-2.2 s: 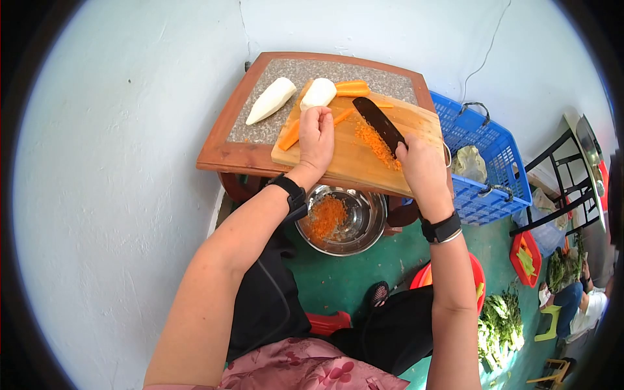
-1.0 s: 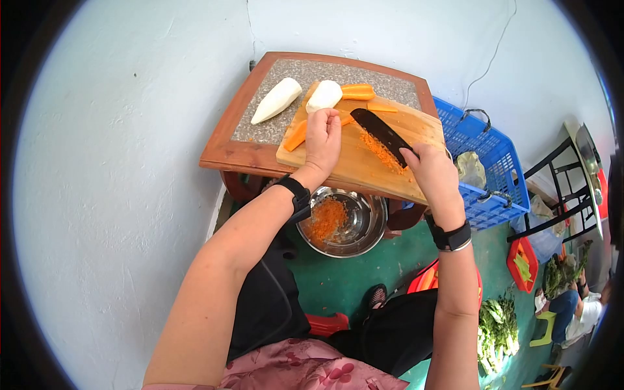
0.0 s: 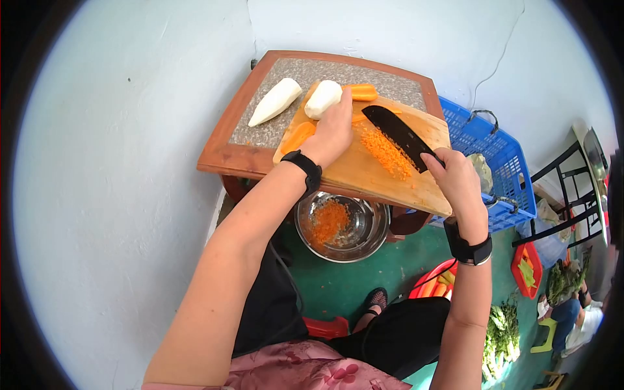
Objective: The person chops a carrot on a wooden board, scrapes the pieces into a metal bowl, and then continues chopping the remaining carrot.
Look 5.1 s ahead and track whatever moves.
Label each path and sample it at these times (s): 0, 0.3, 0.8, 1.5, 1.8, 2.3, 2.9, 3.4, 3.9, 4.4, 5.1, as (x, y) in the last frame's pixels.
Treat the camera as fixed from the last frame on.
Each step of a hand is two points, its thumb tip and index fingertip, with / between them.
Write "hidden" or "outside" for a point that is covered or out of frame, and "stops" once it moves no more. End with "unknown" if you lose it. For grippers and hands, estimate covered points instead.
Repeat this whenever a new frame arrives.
black kitchen knife: (401, 137) (394, 139) (387, 132) (387, 136) (388, 139) (386, 140) (386, 141) (384, 139) (386, 135) (385, 137) (393, 129)
left hand: (343, 120)/(346, 95) (355, 116)/(365, 102) (352, 122)/(353, 121) (351, 124)/(352, 126) (351, 125)/(353, 127) (348, 125)/(351, 127) (347, 128)/(350, 130) (346, 131)/(349, 132) (347, 124)/(350, 125) (350, 118)/(350, 121) (355, 115)/(357, 117)
right hand: (425, 157)/(435, 166) (415, 154)/(431, 162) (407, 139)/(420, 140) (404, 143)/(417, 146) (406, 146)/(418, 148) (406, 143)/(417, 147) (405, 144)/(417, 148) (404, 146)/(416, 148) (404, 143)/(416, 145) (408, 140)/(416, 144) (416, 135)/(424, 137)

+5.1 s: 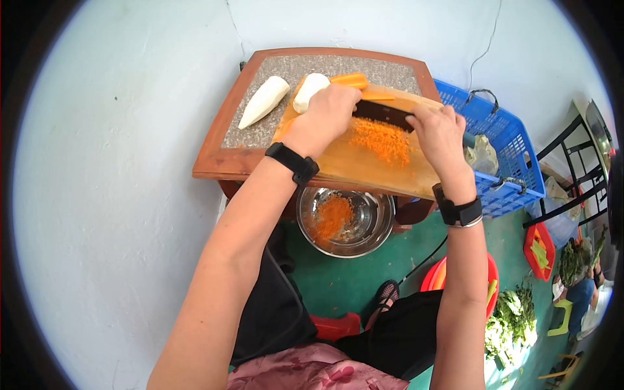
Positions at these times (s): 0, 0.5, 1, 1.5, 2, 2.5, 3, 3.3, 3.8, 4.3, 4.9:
black kitchen knife: (385, 115) (389, 122) (396, 126) (396, 132) (396, 133) (392, 132) (393, 130) (391, 130) (394, 123) (392, 124) (409, 95)
left hand: (344, 105)/(346, 107) (347, 109)/(350, 109) (354, 117)/(356, 118) (352, 122)/(354, 122) (351, 125)/(351, 126) (350, 121)/(352, 120) (349, 119)/(353, 117) (348, 119)/(352, 118) (346, 115)/(353, 115) (349, 113)/(353, 113) (393, 147)/(411, 117)
right hand: (409, 119)/(418, 120) (412, 125)/(419, 125) (419, 131)/(426, 132) (420, 139)/(428, 139) (419, 141)/(428, 140) (417, 138)/(425, 139) (416, 135)/(425, 136) (414, 134)/(423, 135) (415, 130)/(424, 132) (415, 128)/(422, 129) (434, 116)/(438, 125)

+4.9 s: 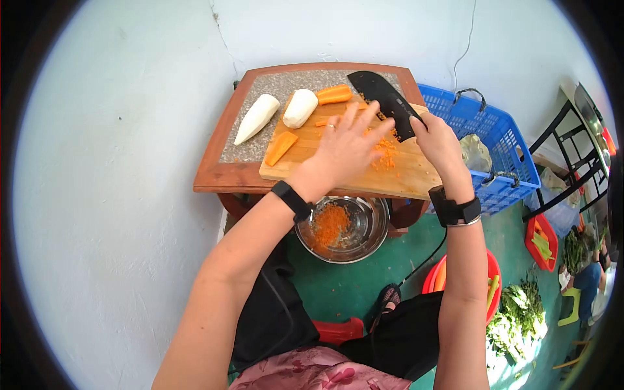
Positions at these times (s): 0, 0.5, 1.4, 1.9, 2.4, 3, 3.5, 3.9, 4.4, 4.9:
black kitchen knife: (388, 101) (394, 102) (396, 121) (398, 119) (396, 151) (379, 148) (405, 125) (402, 130) (393, 119) (377, 117)
thin carrot strip: (323, 123) (323, 123) (323, 123) (323, 123) (323, 123) (323, 123) (323, 123) (313, 122) (305, 115) (288, 106)
left hand: (375, 151)/(389, 121) (393, 171)/(405, 142) (394, 162)/(393, 121) (379, 145)/(369, 107) (331, 109)/(330, 113) (334, 118)/(331, 121) (330, 120)/(328, 120) (323, 123)/(321, 117) (320, 127)/(317, 125) (316, 116)/(312, 114)
right hand: (413, 118)/(419, 127) (419, 121)/(421, 137) (419, 133)/(425, 147) (424, 132)/(429, 146) (432, 154)/(439, 155) (410, 148)/(416, 145) (431, 132)/(438, 135) (426, 139)/(436, 144) (420, 127)/(428, 130) (404, 125)/(410, 124)

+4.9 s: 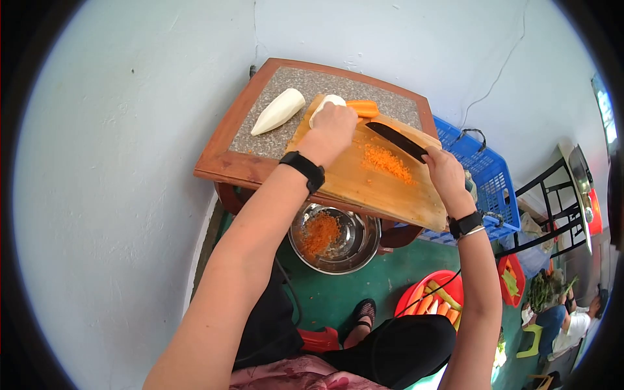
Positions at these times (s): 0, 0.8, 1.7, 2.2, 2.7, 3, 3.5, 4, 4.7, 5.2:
black kitchen knife: (402, 142) (398, 135) (397, 155) (396, 152) (355, 180) (393, 175) (416, 167) (403, 159) (397, 155) (407, 151)
thin carrot strip: (358, 120) (351, 91) hidden hidden hidden hidden hidden (362, 145) stops
left hand: (346, 127)/(342, 124) (339, 99)/(337, 98) (339, 106)/(336, 105) (354, 104)/(350, 104) (355, 104)/(352, 104) (351, 107)/(347, 108) (354, 146)/(347, 147) (349, 153)/(343, 152) (371, 184)/(358, 172) (369, 184)/(356, 173)
right hand: (425, 157)/(430, 157) (426, 145)/(427, 143) (431, 159)/(431, 155) (415, 169)/(420, 181) (373, 198)/(377, 212) (404, 191)/(405, 204) (423, 194)/(420, 181) (412, 181)/(411, 167) (408, 173)/(403, 165) (415, 172)/(408, 168)

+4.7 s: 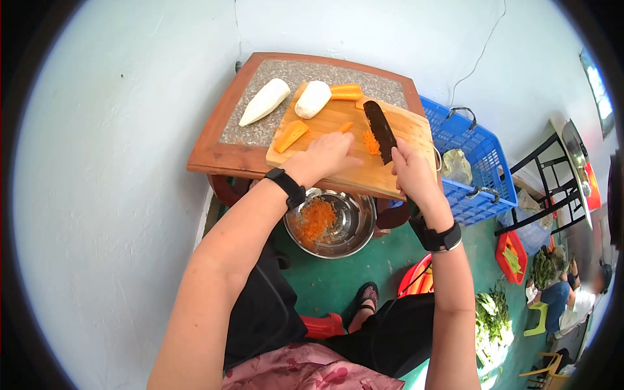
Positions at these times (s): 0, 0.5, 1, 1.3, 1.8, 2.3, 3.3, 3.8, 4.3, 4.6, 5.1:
black kitchen knife: (381, 133) (391, 127) (393, 136) (393, 137) (388, 136) (391, 130) (389, 129) (387, 135) (386, 132) (382, 130) (379, 132)
right hand: (394, 149)/(389, 142) (400, 147)/(394, 144) (404, 150)/(399, 152) (404, 152)/(399, 154) (402, 150)/(397, 147) (402, 149)/(396, 147) (399, 149)/(394, 151) (400, 150)/(394, 150) (398, 147)/(394, 151) (395, 147)/(391, 149) (391, 148)/(385, 146)

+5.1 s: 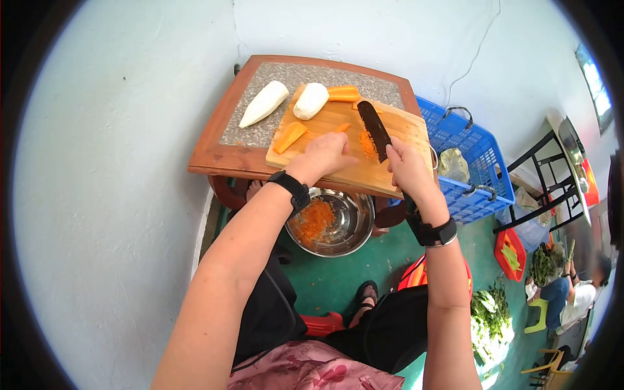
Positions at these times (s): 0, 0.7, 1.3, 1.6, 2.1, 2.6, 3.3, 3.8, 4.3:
black kitchen knife: (375, 132) (380, 130) (383, 130) (384, 130) (394, 128) (390, 134) (395, 134) (400, 129) (399, 136)
right hand: (387, 147)/(382, 145) (391, 145)/(385, 141) (396, 144)/(390, 146) (396, 146)/(391, 143) (405, 145)/(402, 151) (401, 149)/(397, 156) (406, 150)/(401, 149) (410, 145)/(405, 148) (410, 149)/(406, 152)

